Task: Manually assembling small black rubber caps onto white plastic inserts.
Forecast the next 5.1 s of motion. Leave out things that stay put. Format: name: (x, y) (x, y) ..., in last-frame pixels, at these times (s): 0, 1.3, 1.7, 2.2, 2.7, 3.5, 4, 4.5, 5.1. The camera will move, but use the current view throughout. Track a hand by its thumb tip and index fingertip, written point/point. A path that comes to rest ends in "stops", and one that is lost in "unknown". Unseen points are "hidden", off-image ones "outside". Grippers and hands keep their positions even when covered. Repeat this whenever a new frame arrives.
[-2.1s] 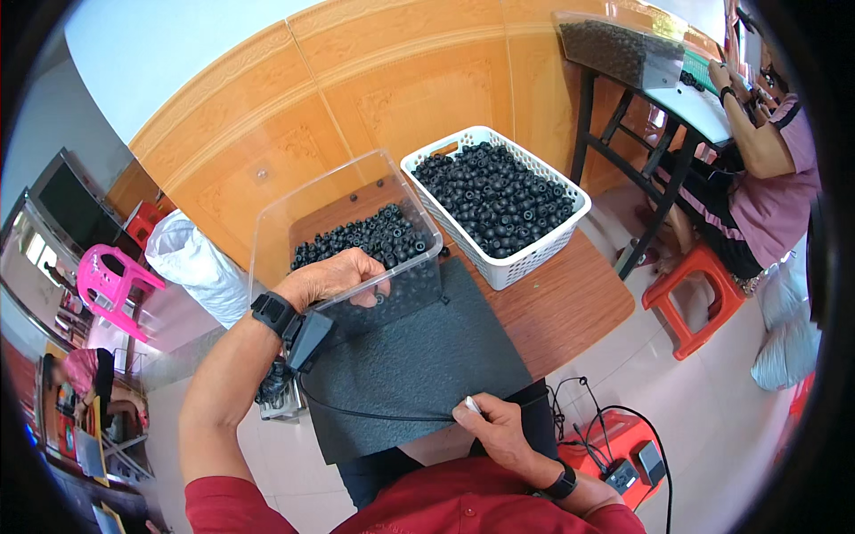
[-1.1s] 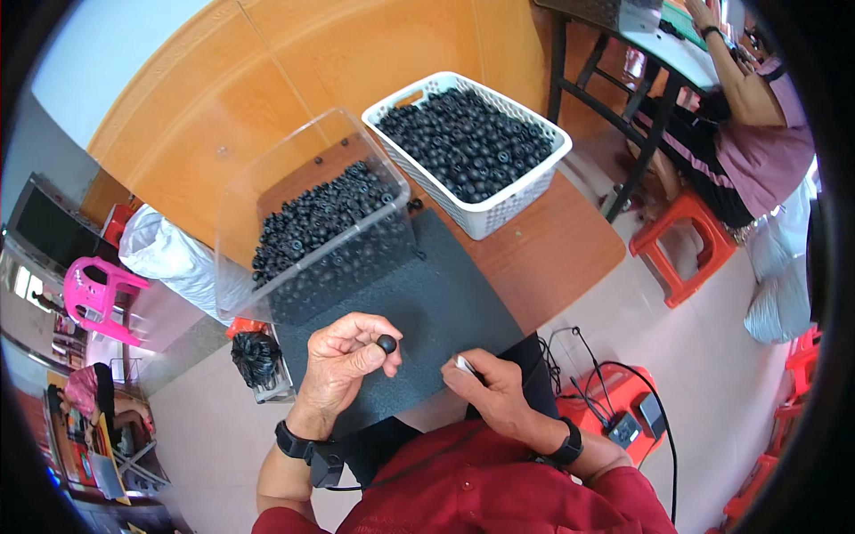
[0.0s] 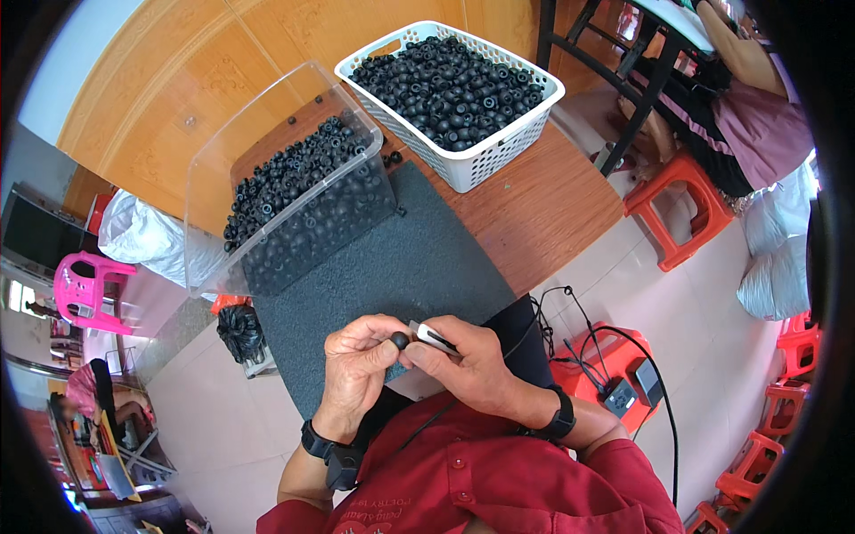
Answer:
white-handled craft knife: (434, 339) (430, 341) (424, 344) (432, 337) (431, 339) (446, 360) (444, 412) (452, 426) (441, 421)
small black rubber cap: (399, 340) (403, 339) (403, 336) (404, 336) (406, 336) (405, 371) (399, 424) stops
left hand: (390, 352)/(395, 333) (391, 348)/(400, 335) (389, 343)/(399, 333) (390, 343)/(397, 329) (393, 346)/(399, 331) (401, 389)/(405, 362) (388, 444)/(395, 412) (394, 446)/(402, 415) (389, 440)/(399, 414)
right hand: (409, 356)/(415, 347) (402, 359)/(433, 352) (401, 362)/(429, 352) (402, 358)/(429, 343) (405, 356)/(433, 347) (413, 377)/(425, 376) (412, 431)/(422, 421) (415, 447)/(431, 433) (418, 441)/(422, 438)

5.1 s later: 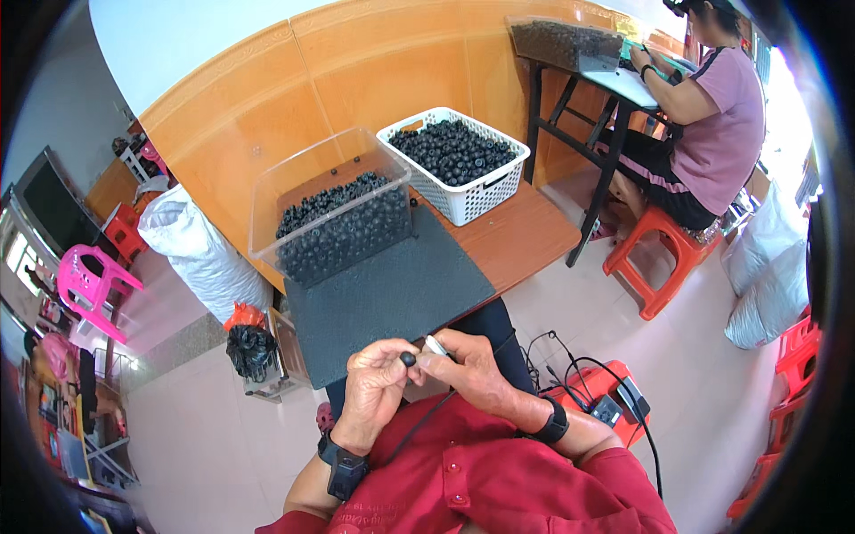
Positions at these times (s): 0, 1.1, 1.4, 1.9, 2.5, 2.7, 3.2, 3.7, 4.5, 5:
white-handled craft knife: (438, 348) (428, 347) (430, 338) (441, 319) (451, 308) (447, 306) (442, 308) (452, 303) (438, 315) (438, 316)
small black rubber cap: (407, 358) (406, 353) (411, 350) (419, 331) (423, 309) (421, 310) (423, 315) (436, 277) hidden hidden
left hand: (395, 370)/(405, 354) (394, 359)/(408, 352) (402, 353)/(411, 350) (412, 329)/(422, 331) (411, 307)/(424, 310) (409, 307)/(422, 311) (419, 317)/(423, 312) (431, 279)/(433, 273) (360, 218)/(362, 212) (370, 226)/(365, 223)
right hand: (420, 361)/(422, 370) (410, 357)/(412, 371) (414, 343)/(417, 369) (426, 326)/(429, 348) (437, 311)/(433, 329) (434, 310)/(431, 327) (429, 314)/(428, 330) (447, 306)/(439, 327) (436, 315)/(430, 336) (438, 317)/(431, 336)

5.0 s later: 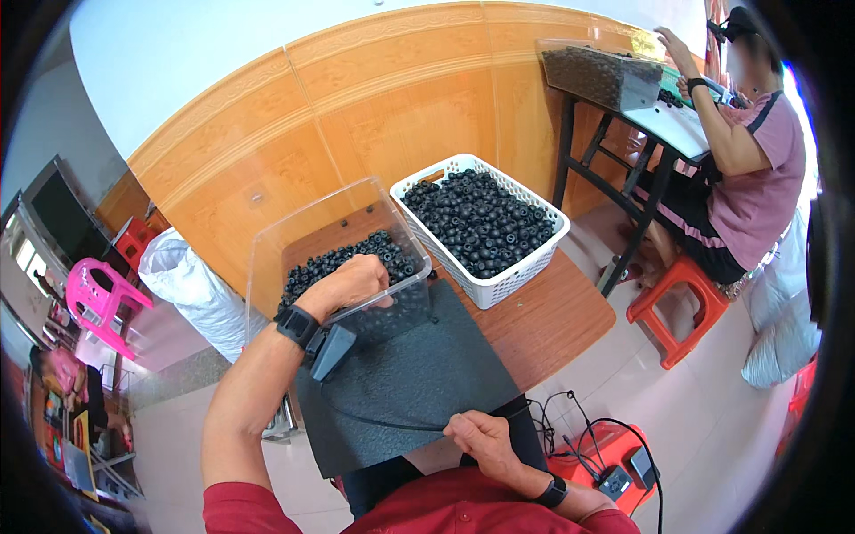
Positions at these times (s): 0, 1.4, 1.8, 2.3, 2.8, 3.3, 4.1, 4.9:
left hand: (381, 307)/(376, 302) (441, 432)/(440, 411) (432, 424)/(435, 408) stops
right hand: (454, 424)/(445, 439) (446, 416)/(442, 427) (449, 420)/(442, 424) (446, 422)/(441, 418) (435, 431)/(445, 422) (430, 435)/(446, 425) (429, 437)/(445, 434) (432, 430)/(448, 426)

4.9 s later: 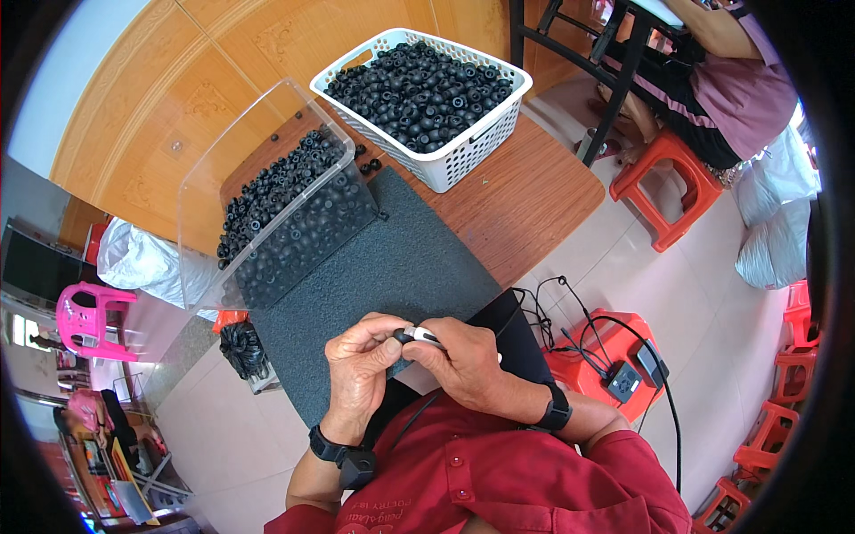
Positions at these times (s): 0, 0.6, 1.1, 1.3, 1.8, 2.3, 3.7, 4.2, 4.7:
white-handled craft knife: (426, 336) (431, 335) (430, 332) (436, 329) (440, 328) (440, 331) (435, 320) stops
left hand: (399, 350)/(398, 329) (402, 350)/(401, 331) (407, 353)/(409, 337) (406, 345)/(410, 329) (322, 97)/(326, 98) (292, 214)/(295, 204) (384, 347)/(388, 325) (407, 354)/(402, 324) (410, 354)/(400, 328)
right hand: (403, 355)/(423, 346) (407, 350)/(422, 348) (415, 348)/(414, 353) (421, 345)/(420, 349) (423, 343)/(432, 352) (424, 346)/(430, 353) (413, 337)/(415, 338) (416, 332)/(420, 345) (415, 330)/(419, 339)

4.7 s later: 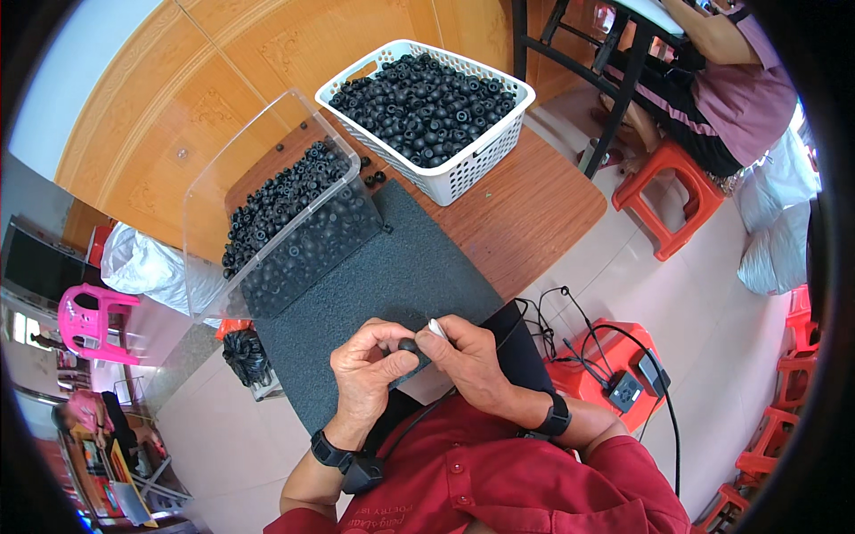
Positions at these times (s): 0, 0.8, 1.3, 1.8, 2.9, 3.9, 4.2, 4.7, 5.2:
white-handled craft knife: (437, 328) (418, 340) (422, 344) (420, 353) (435, 344) (429, 346) (429, 345) (429, 348) (426, 352)
left hand: (413, 365)/(404, 340) (388, 357)/(396, 342) (392, 357)/(397, 342) (394, 360)/(398, 346) (405, 365)/(407, 347) (395, 355)/(403, 342) stops
right hand: (419, 342)/(422, 351) (416, 351)/(411, 356) (408, 360)/(417, 356) (402, 370)/(426, 364) (420, 359)/(421, 364) (403, 367)/(425, 358) stops

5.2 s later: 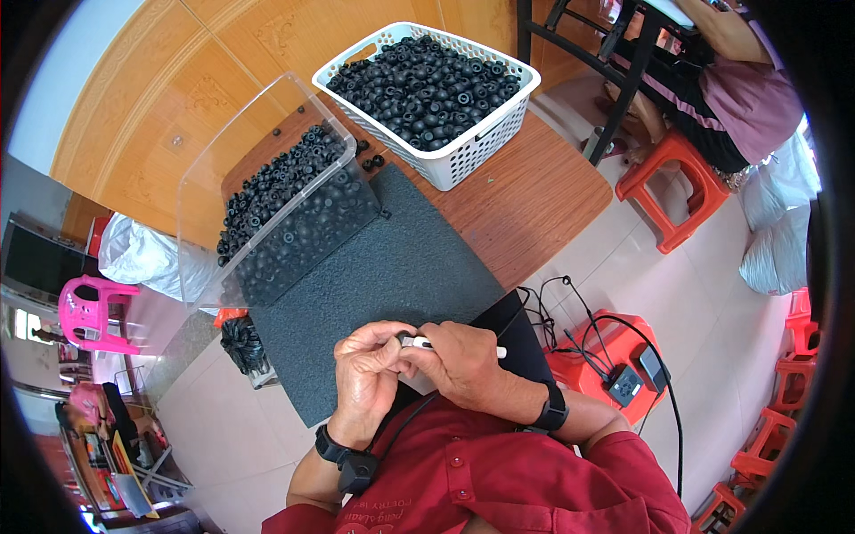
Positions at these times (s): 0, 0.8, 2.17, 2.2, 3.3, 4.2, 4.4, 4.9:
white-handled craft knife: (423, 343) (422, 346) (454, 321) (456, 321) (450, 328) (446, 333) (446, 338) (440, 339)
small black rubber cap: (403, 336) (403, 337) (385, 243) (382, 217) hidden hidden hidden hidden
small black rubber cap: hidden hidden hidden hidden hidden (330, 279) (391, 327) (405, 335)
left hand: (388, 343)/(401, 335) (387, 341)/(400, 334) (381, 259)/(386, 251) (374, 225)/(378, 221) (317, 220)/(310, 203) (316, 293)/(319, 262) (384, 345)/(386, 318) (410, 360)/(403, 329)
right hand: (400, 361)/(426, 350) (401, 361)/(424, 353) (436, 335)/(437, 340) (438, 335)/(439, 340) (431, 344)/(431, 348) (421, 346)/(424, 344) (419, 350)/(417, 337) (415, 354)/(415, 344)

